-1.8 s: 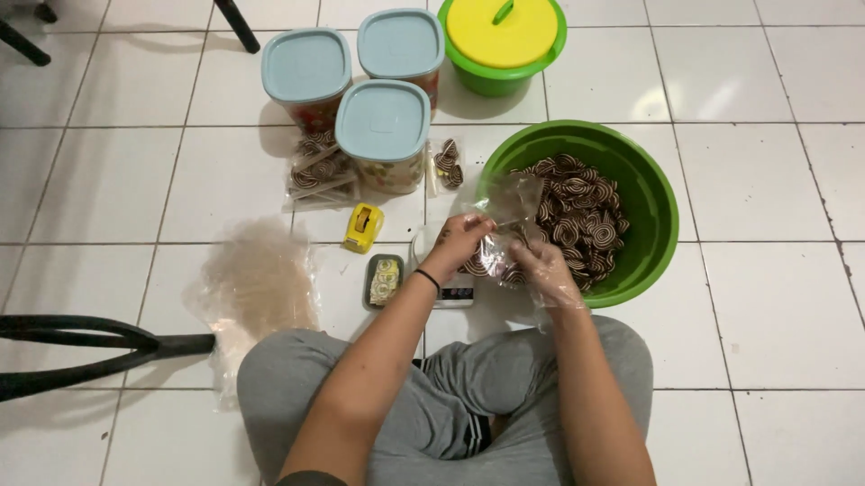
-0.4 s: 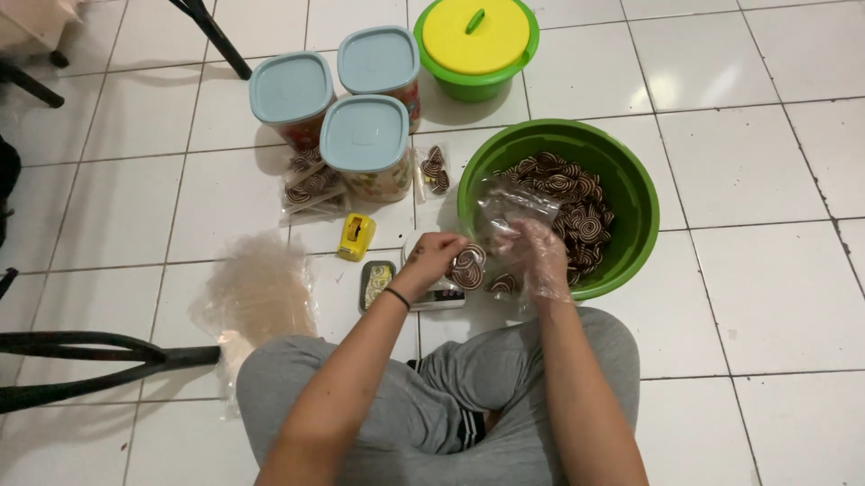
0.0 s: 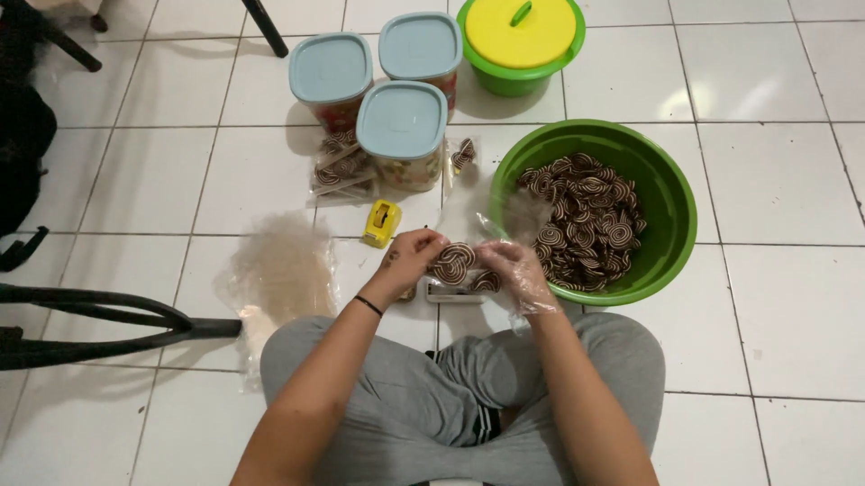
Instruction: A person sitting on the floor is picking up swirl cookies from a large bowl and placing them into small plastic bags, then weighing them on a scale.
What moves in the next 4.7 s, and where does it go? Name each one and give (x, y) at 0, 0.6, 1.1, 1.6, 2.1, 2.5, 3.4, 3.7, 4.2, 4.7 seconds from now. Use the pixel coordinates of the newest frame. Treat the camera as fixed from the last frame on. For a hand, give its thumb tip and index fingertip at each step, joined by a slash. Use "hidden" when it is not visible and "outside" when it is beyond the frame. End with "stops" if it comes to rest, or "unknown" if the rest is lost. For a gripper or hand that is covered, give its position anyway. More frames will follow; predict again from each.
clear plastic bag with swirl cookies: (484, 251) (474, 251) (475, 245) (475, 236) (464, 238) (462, 247) (455, 247) (440, 231) (445, 240) (446, 238)
left hand: (445, 241)/(447, 244) (461, 263)/(449, 242) (463, 270)/(452, 244) (459, 264)/(437, 224) (462, 258)/(443, 231) (456, 248)/(452, 248) (449, 251)/(448, 250) (427, 237)/(431, 240) (424, 252)/(425, 264) (407, 230)/(402, 226)

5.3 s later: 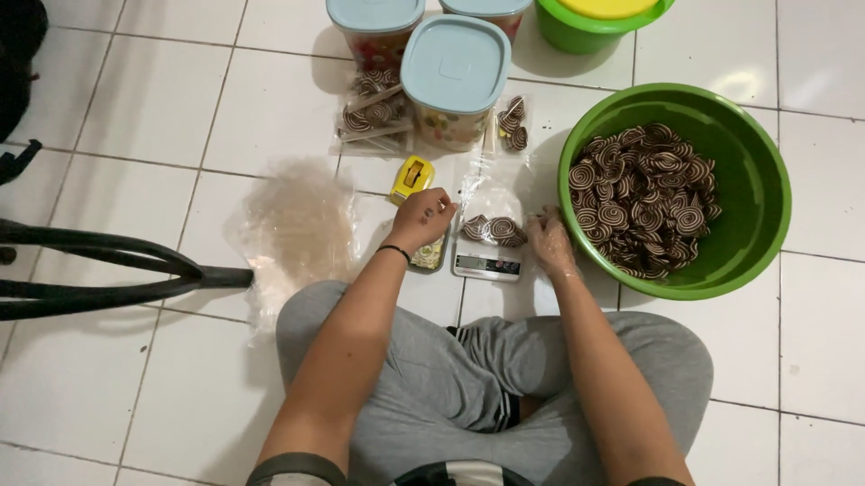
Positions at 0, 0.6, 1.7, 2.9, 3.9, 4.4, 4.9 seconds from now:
clear plastic bag with swirl cookies: (493, 207) (493, 207) (486, 189) (491, 196) (505, 210) (497, 205) (497, 185)
brown swirl cookie piece: hidden hidden hidden (551, 209) (563, 196) (481, 184) hidden
left hand: (451, 206)/(447, 208) (456, 212)/(449, 211) (456, 175)/(465, 183) (457, 171)/(468, 180) (469, 170)/(475, 193) (448, 170)/(463, 182) (474, 187)/(465, 163)
right hand: (530, 216)/(543, 208) (513, 223)/(540, 198) (556, 225)/(568, 216) (547, 224)/(540, 212) (574, 200)/(579, 198) (578, 179)/(588, 163) (521, 199)/(512, 196)

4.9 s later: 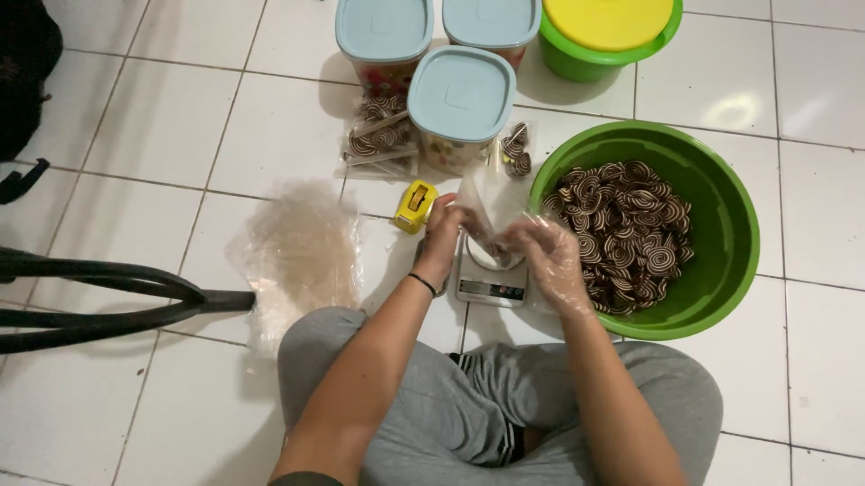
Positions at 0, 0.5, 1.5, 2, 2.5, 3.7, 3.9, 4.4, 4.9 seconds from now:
clear plastic bag with swirl cookies: (491, 216) (509, 233) (494, 232) (492, 231) (488, 233) (478, 221) (457, 210) (416, 174) (422, 174)
left hand: (469, 217)/(459, 193) (483, 214)/(484, 222) (466, 211)/(460, 205) (462, 258)/(461, 251) (456, 250)/(451, 246) (454, 221)/(450, 252) (442, 203)/(450, 210) (354, 158)/(360, 167) (358, 157)/(365, 169)
right hand: (514, 232)/(505, 230) (544, 228)/(547, 234) (546, 257)/(556, 237) (511, 274)/(512, 265) (517, 258)/(529, 258) (509, 238)/(506, 240) (457, 246)/(465, 248) (458, 267)/(455, 254) (433, 256)/(432, 247)

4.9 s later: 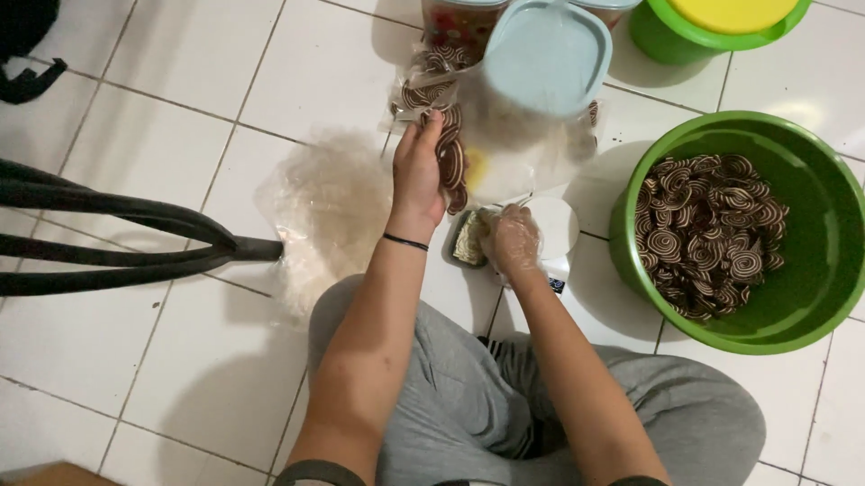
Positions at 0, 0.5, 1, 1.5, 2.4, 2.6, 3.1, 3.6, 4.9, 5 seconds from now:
clear plastic bag with swirl cookies: (503, 142) (503, 130) (506, 134) (511, 131) (515, 136) (519, 137) (533, 182) (548, 235) (576, 258) (575, 259)
small yellow and white label: hidden hidden hidden hidden (475, 236) (483, 226) (629, 211) (678, 234) hidden hidden
left hand: (433, 110)/(437, 126) (435, 112)/(439, 125) (439, 113)/(443, 129) (444, 116)/(447, 131) (446, 119)/(449, 130) (447, 121)/(450, 134) (473, 148)/(475, 158) (506, 186)/(504, 190) (552, 240)/(550, 260) (564, 239)/(553, 261)
right hand: (482, 232)/(482, 221) (478, 235)/(488, 228) (475, 243)/(472, 240) (474, 246)/(472, 245) (472, 241)/(472, 235) (485, 233)/(484, 232) (646, 207)/(645, 211) (689, 242)/(681, 241) (561, 281)/(569, 281) (562, 279)/(568, 280)

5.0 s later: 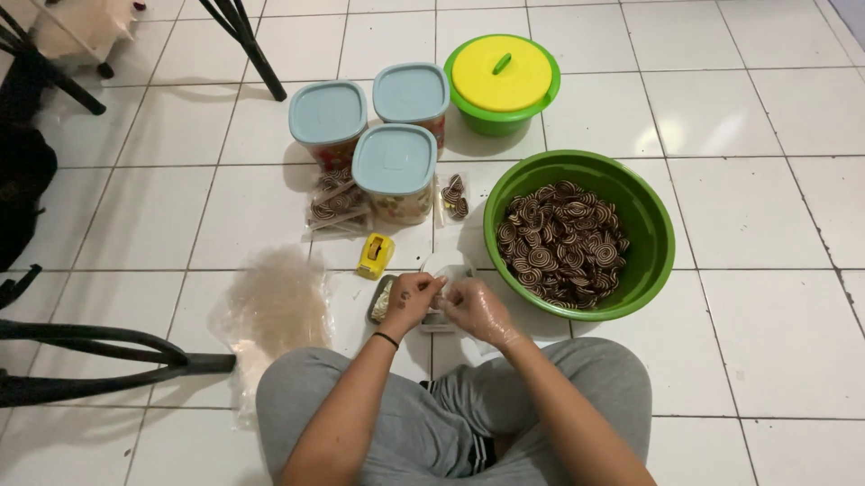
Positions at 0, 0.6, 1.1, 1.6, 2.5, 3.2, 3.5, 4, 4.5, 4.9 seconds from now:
small yellow and white label: hidden (468, 272) (451, 284) (445, 283) (434, 282) (427, 278) (428, 273) (438, 272) (426, 274) (417, 276)
left hand: (439, 277)/(438, 297) (438, 266)/(438, 290) (435, 261)/(437, 292) (451, 271)/(441, 298) (425, 254)/(429, 278) (422, 254)/(423, 282) (398, 249)/(412, 266) (422, 251)/(423, 278) (429, 253)/(428, 282) (411, 251)/(414, 264)
right hand: (446, 307)/(452, 307) (467, 272)/(469, 267) (455, 287)/(459, 280) (452, 284)/(460, 289) (439, 288)/(452, 286) (450, 272)/(453, 272) (458, 270)/(461, 260) (450, 278)/(456, 270) (437, 302)/(439, 295) (462, 269)/(465, 260)

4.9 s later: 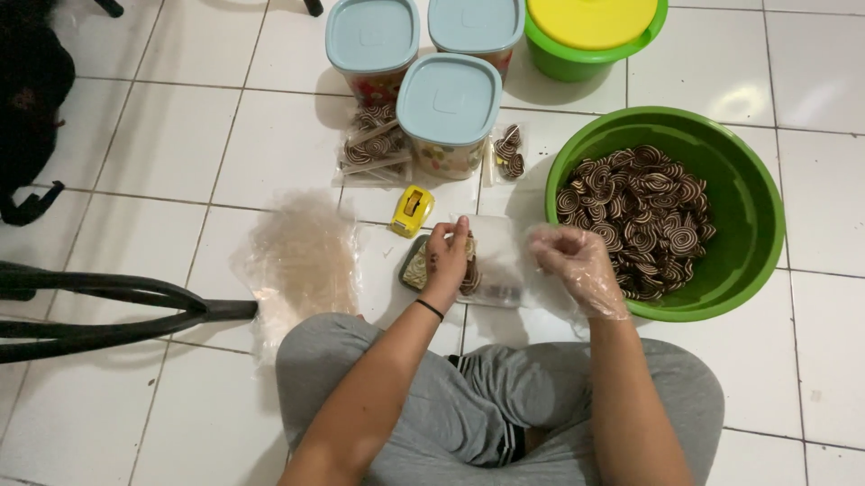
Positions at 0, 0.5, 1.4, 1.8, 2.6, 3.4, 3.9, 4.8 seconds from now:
clear plastic bag with swirl cookies: (497, 262) (500, 233) (520, 210) (513, 215) (505, 228) (493, 225) (491, 230) (493, 235)
small yellow and white label: (469, 247) (463, 233) (486, 234) (486, 237) (482, 260) (486, 263) (474, 269) (469, 268)
left hand: (466, 219)/(465, 232) (459, 214)/(459, 224) (495, 244)/(490, 219) (501, 254)/(491, 225) (481, 257)/(488, 241) (480, 245)/(492, 236) (485, 248)/(494, 240) (477, 238)/(491, 242)
right hand: (529, 250)/(532, 238) (562, 231)/(562, 225) (516, 246)/(519, 234) (507, 247)/(511, 235) (505, 262)/(510, 253) (503, 258)/(505, 234) (488, 273)/(498, 246) (526, 238)/(533, 237)

